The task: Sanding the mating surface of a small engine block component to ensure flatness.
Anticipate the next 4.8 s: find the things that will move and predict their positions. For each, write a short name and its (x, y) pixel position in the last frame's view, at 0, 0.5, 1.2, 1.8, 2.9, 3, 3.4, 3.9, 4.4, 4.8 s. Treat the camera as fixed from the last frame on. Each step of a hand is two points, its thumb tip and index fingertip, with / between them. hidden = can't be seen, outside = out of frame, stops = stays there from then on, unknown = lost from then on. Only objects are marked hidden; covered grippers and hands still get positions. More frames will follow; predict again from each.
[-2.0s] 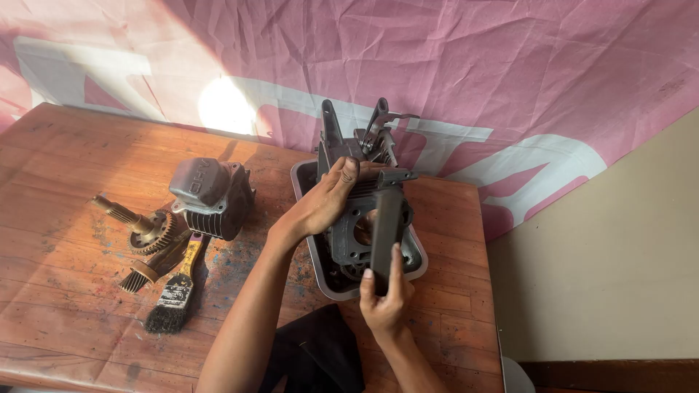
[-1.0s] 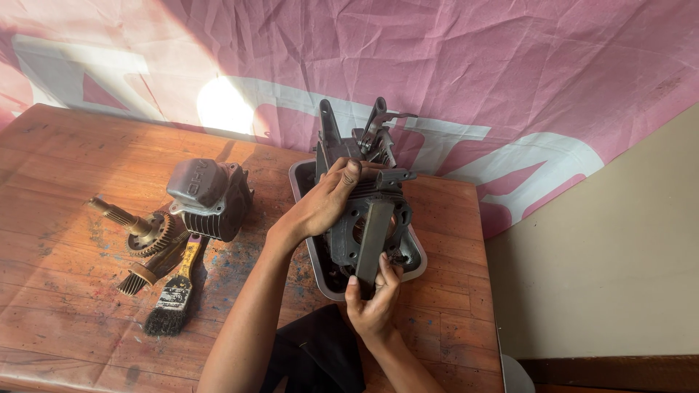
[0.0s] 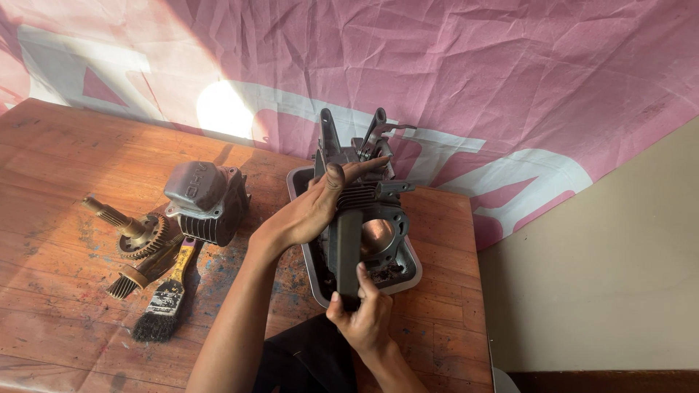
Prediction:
long grey sanding stone: (349, 260) (348, 262) (378, 246) (407, 231) (393, 211) (388, 231) (391, 218) (392, 220) (395, 219) (404, 217)
left hand: (334, 169)/(380, 159) (329, 178)/(382, 162) (324, 170)/(380, 165) (364, 161)/(369, 153) (367, 184)/(372, 171) (367, 185)/(372, 171) (368, 185)/(372, 173) stops
right hand: (337, 288)/(358, 266) (339, 286)/(359, 268) (358, 279)/(388, 255) (387, 269)/(420, 233) (374, 254)/(404, 216) (367, 269)/(400, 237) (368, 257)/(400, 222) (368, 258)/(400, 226) (370, 256)/(404, 226) (383, 259)/(413, 219)

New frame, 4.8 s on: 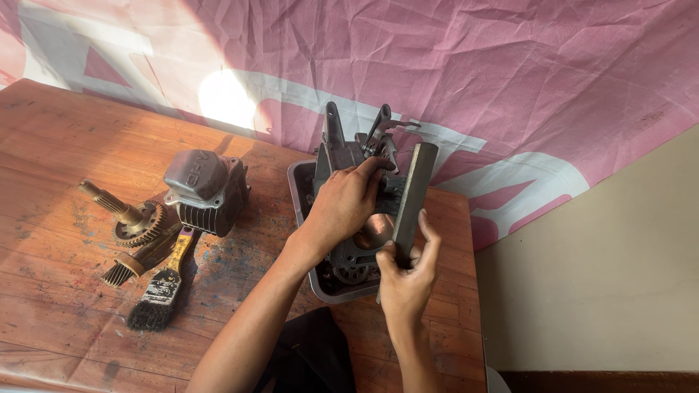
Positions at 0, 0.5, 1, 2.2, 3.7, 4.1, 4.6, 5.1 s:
long grey sanding stone: (411, 212) (414, 204) (404, 195) (410, 231) (408, 235) (414, 206) (400, 222) (410, 257)
left hand: (377, 177)/(384, 169) (375, 179)/(382, 168) (375, 188)/(374, 182) (382, 191)/(395, 176) (373, 195)/(389, 176) stops
right hand: (388, 253)/(420, 215) (395, 249)/(425, 206) (390, 240)/(415, 194) (385, 271)/(420, 233) (383, 269)/(419, 239) (388, 243)/(424, 213) (373, 253)/(409, 230) (377, 292)/(413, 266)

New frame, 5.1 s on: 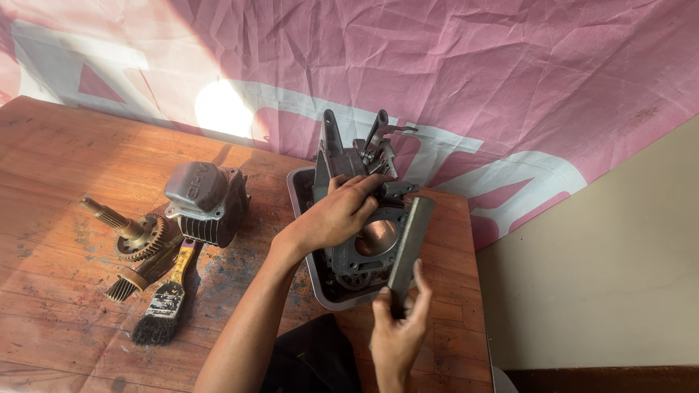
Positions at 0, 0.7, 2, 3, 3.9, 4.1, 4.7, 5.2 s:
long grey sanding stone: (407, 260) (394, 273) (398, 247) (382, 256) (382, 257) (391, 247) (360, 280) (360, 278)
right hand: (376, 296)/(410, 269) (372, 312)/(407, 278) (371, 259)/(411, 250) (355, 270)/(397, 259) (352, 271)/(399, 261) (360, 262)/(407, 249) (333, 299)/(375, 280) (333, 296)/(375, 276)

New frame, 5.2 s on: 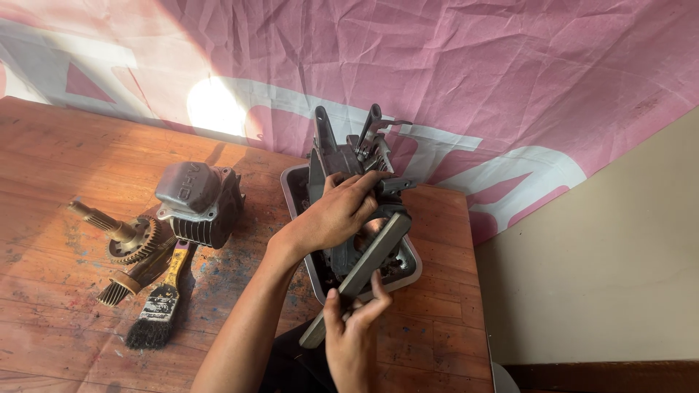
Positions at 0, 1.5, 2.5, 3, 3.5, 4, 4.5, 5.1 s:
long grey sanding stone: (358, 278) (375, 265) (384, 249) (395, 242) (391, 240) (404, 234) (407, 230) (396, 244)
right hand: (331, 297)/(374, 277) (348, 277)/(396, 267) (357, 263)/(401, 248) (367, 256)/(409, 243) (362, 261)/(402, 243) (375, 258)/(417, 234) (380, 262)/(421, 229) (376, 273)/(411, 242)

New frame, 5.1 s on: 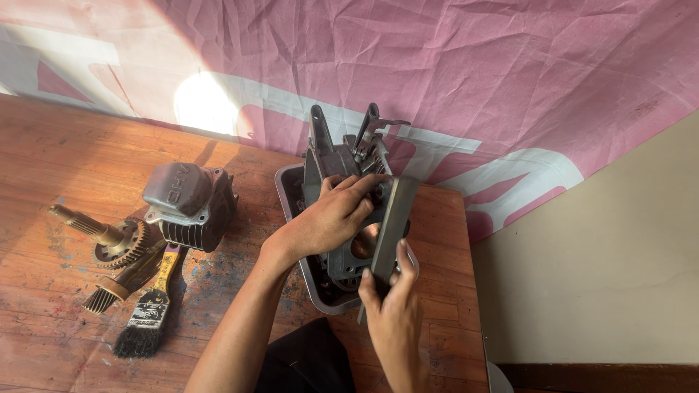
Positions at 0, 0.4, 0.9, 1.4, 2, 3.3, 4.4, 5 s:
long grey sanding stone: (388, 246) (401, 210) (398, 212) (399, 217) (390, 251) (371, 239) (389, 271) (361, 290)
left hand: (366, 203)/(383, 180) (366, 203)/(382, 180) (366, 203)/(379, 181) (365, 204)/(381, 181) (366, 204)/(381, 179) (341, 172)/(374, 139) (391, 224)/(393, 171) (383, 223)/(389, 173)
right hand: (368, 275)/(403, 244) (384, 250)/(415, 213) (379, 253)/(411, 215) (380, 255)/(412, 217) (371, 287)/(403, 252) (356, 274)/(382, 239) (370, 293)/(405, 265) (337, 312)/(377, 290)

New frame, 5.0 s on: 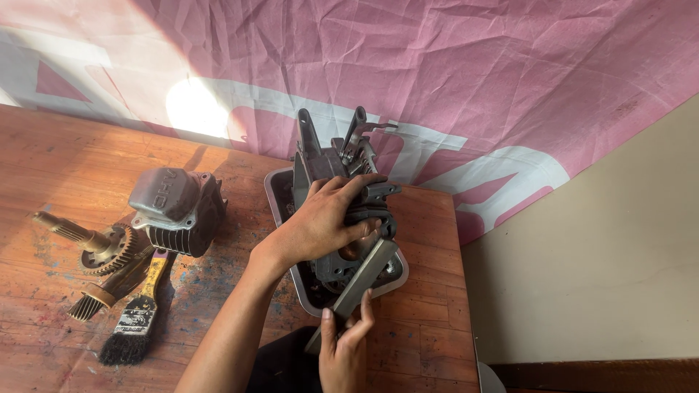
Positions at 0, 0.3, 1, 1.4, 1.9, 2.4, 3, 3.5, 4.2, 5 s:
long grey sanding stone: (353, 294) (383, 256) (354, 282) (366, 275) (382, 254) (384, 246) (380, 264) (383, 261) (383, 233) (380, 233)
left hand: (372, 226)/(379, 176) (369, 230)/(378, 177) (368, 232)/(377, 178) (369, 232)/(381, 177) (365, 233)/(374, 178) (365, 232)/(373, 177) (363, 231)/(373, 179) (364, 229)/(375, 178) (362, 229)/(370, 176) (358, 230)/(364, 177)
right hand: (328, 316)/(368, 293) (356, 274)/(397, 252) (333, 302)/(372, 277) (347, 301)/(384, 271) (363, 289)/(392, 253) (366, 281)/(396, 244) (363, 297)/(392, 263) (366, 298)/(394, 261) (365, 269)/(396, 230) (365, 271)/(394, 231)

